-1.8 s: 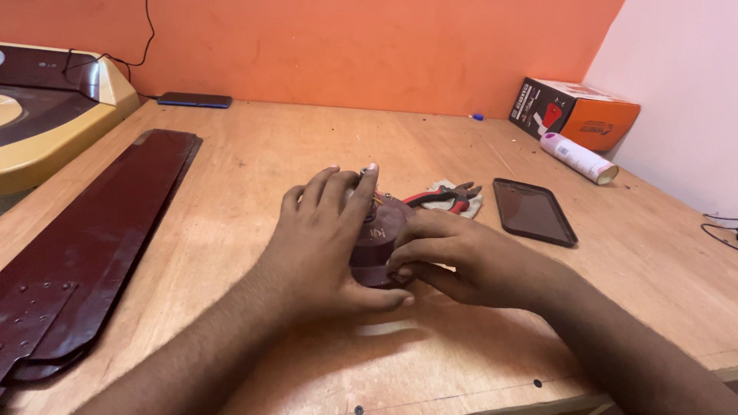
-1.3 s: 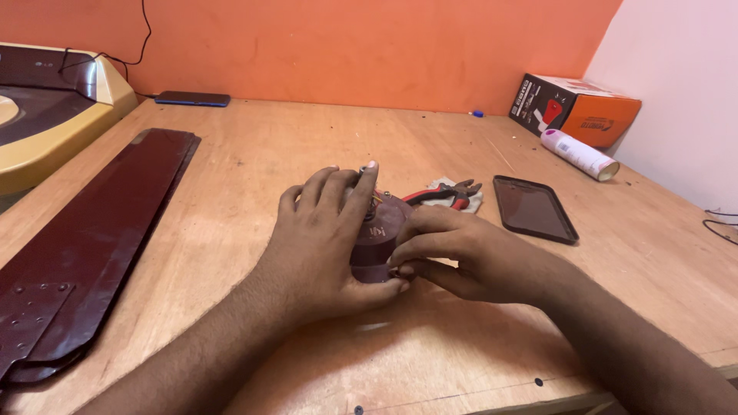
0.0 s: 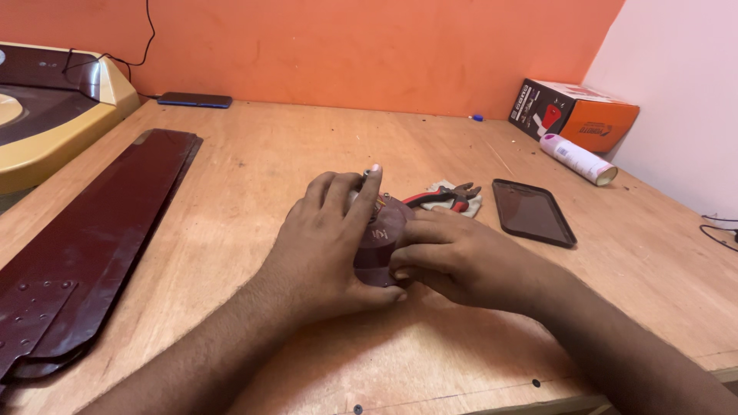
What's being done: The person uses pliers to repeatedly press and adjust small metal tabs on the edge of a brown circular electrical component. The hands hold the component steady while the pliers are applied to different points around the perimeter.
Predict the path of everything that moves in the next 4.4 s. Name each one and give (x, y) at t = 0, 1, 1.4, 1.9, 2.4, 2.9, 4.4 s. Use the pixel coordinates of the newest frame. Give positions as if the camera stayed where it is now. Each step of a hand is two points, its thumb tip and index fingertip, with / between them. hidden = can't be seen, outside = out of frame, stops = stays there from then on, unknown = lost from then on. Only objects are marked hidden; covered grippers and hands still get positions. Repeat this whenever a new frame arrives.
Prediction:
left hand: (396, 295)/(373, 167) (399, 291)/(370, 166) (396, 291)/(367, 169) (394, 296)/(373, 167) (396, 291)/(367, 169) (395, 289)/(367, 167) (403, 276)/(366, 173)
right hand: (411, 280)/(402, 272) (403, 277)/(405, 261) (409, 279)/(410, 268) (400, 272)/(402, 261) (408, 277)/(407, 270) (404, 275)/(402, 261) (459, 227)/(444, 201)

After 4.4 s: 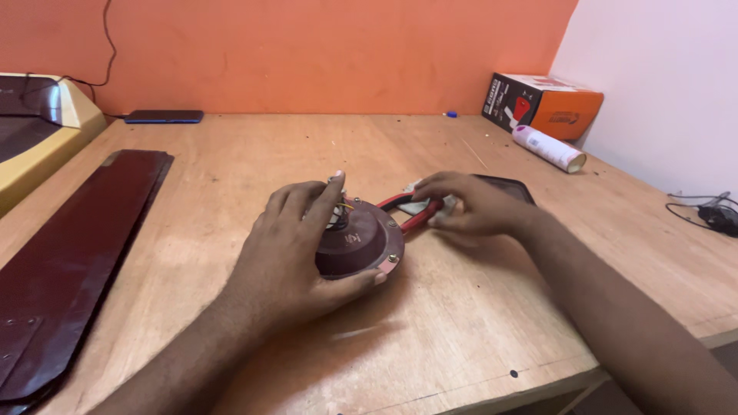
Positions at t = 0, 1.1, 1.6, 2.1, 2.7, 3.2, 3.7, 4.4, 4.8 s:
round brown ceiling fan motor: (349, 242) (348, 257) (345, 256) (339, 255) (331, 257) (344, 262) (343, 258) (334, 263) (333, 263)
red and black pliers: (422, 205) (395, 191) (394, 193) (393, 195) (390, 198) (390, 199) (402, 196) (421, 175) (419, 170)
left hand: (378, 278)/(333, 179) (351, 211)/(347, 156) (358, 211)/(352, 149) (384, 242)/(353, 157) (399, 258)/(335, 143) (367, 225)/(302, 129) (352, 224)/(332, 161) (363, 239)/(330, 184) (368, 249)/(330, 185)
right hand: (434, 224)/(418, 200) (457, 146)/(426, 138) (445, 162)/(411, 152) (439, 165)/(405, 154) (434, 164)/(399, 164) (437, 161)/(394, 132) (429, 167)/(392, 122) (420, 150)/(439, 118) (422, 156)/(463, 112)

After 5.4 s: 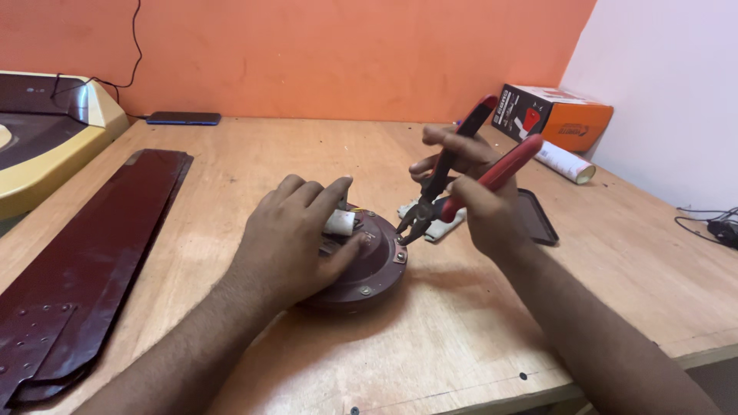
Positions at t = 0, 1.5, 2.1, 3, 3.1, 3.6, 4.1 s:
round brown ceiling fan motor: (348, 258) (373, 271) (375, 272) (367, 275) (363, 274) (359, 270) (357, 273)
red and black pliers: (454, 187) (454, 210) (454, 212) (468, 194) (466, 199) (467, 198) (463, 202)
left hand: (356, 245)/(343, 182) (371, 249)/(378, 189) (374, 248)/(380, 187) (390, 253)/(371, 194) (383, 255)/(369, 195) (362, 254)/(364, 183) (368, 254)/(371, 184)
right hand: (457, 186)/(430, 133) (476, 218)/(438, 105) (468, 190)/(463, 84) (476, 161)/(492, 136) (472, 168)/(459, 157) (501, 190)/(449, 120) (474, 178)/(440, 127)

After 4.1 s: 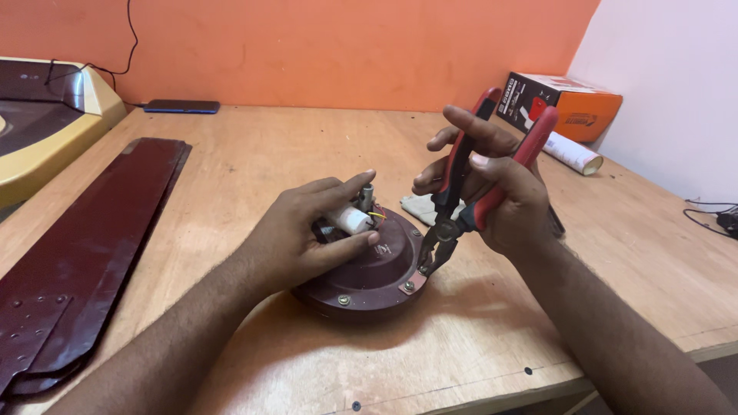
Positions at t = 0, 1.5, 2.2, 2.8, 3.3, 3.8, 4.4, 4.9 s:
round brown ceiling fan motor: (361, 262) (360, 260) (359, 263) (363, 268) (350, 259) (352, 269) (344, 270) (344, 269)
red and black pliers: (470, 190) (472, 191) (450, 200) (412, 200) (436, 185) (432, 151) (433, 151) (449, 158)
left hand: (372, 243)/(376, 171) (369, 232)/(370, 168) (369, 233)/(370, 170) (359, 238)/(374, 180) (372, 235)/(366, 180) (376, 241)/(348, 199) (368, 243)/(348, 194) (363, 272)/(355, 198)
right hand: (482, 165)/(448, 112) (505, 184)/(456, 94) (461, 169)/(420, 109) (400, 157)/(373, 81) (434, 143)/(426, 78) (429, 123)/(463, 66) (437, 128)/(481, 75) (452, 131)/(435, 114)

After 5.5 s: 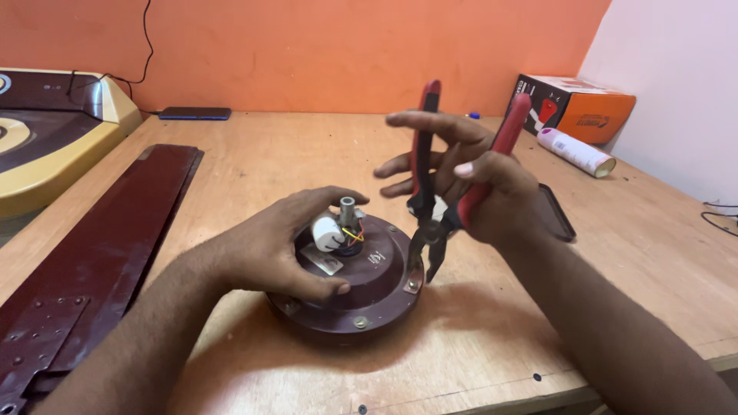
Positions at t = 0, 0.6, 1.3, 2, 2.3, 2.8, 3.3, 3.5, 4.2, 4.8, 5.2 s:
round brown ceiling fan motor: (346, 272) (344, 273) (348, 275) (335, 276) (337, 275) (338, 274) (340, 275) (343, 277) (357, 257) (360, 266) (364, 263)
red and black pliers: (450, 190) (440, 201) (449, 176) (453, 187) (441, 208) (436, 205) (439, 203) (447, 198) (446, 191) (452, 184) (457, 173)
left hand: (338, 293)/(361, 200) (333, 293)/(360, 221) (357, 266)/(331, 234) (324, 258)/(336, 215) (330, 251)/(347, 207) (331, 250)/(348, 202) (340, 251)/(349, 208) (349, 251)/(344, 212) (351, 237)/(339, 205) (362, 246)/(343, 209) (374, 243)/(339, 212)
right hand: (471, 176)/(400, 121) (452, 176)/(405, 138) (458, 154)/(425, 122) (472, 180)/(406, 104) (463, 196)/(389, 125) (452, 189)/(397, 140) (445, 183)/(407, 149) (451, 177)/(417, 145) (453, 176)/(417, 139) (452, 158)/(434, 141) (464, 151)/(435, 112)

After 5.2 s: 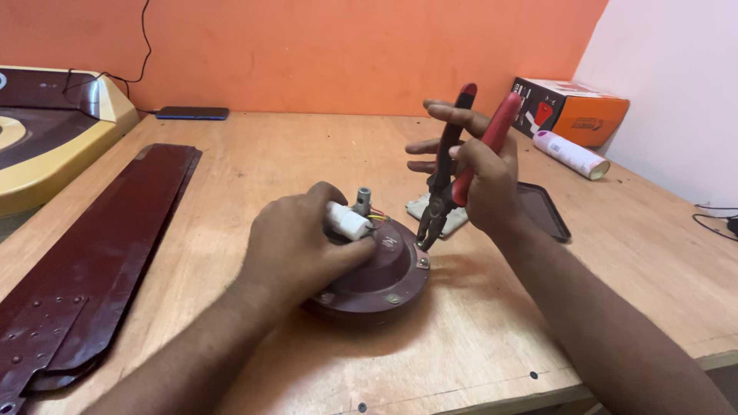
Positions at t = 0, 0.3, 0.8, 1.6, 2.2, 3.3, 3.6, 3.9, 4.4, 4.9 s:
round brown ceiling fan motor: (363, 263) (347, 259) (349, 261) (346, 262) (356, 267) (341, 263) (344, 268) (345, 268) (337, 265) (338, 266)
red and black pliers: (455, 173) (454, 176) (440, 202) (439, 198) (452, 185) (441, 195) (444, 189) (452, 181) (436, 197) (450, 191)
left hand: (373, 242)/(338, 211) (351, 240)/(338, 197) (351, 246)/(341, 202) (350, 246)/(341, 200) (365, 248)/(331, 217) (351, 246)/(323, 212) (360, 255)/(305, 229) (359, 256)/(298, 234) (352, 249)/(305, 223) (354, 252)/(307, 225)
right hand: (463, 152)/(434, 113) (474, 175)/(418, 94) (464, 206)/(392, 120) (453, 200)/(400, 149) (458, 174)/(424, 141) (455, 193)/(403, 135) (452, 178)/(418, 144) (463, 172)/(420, 116) (458, 199)/(391, 123) (475, 189)/(409, 116)

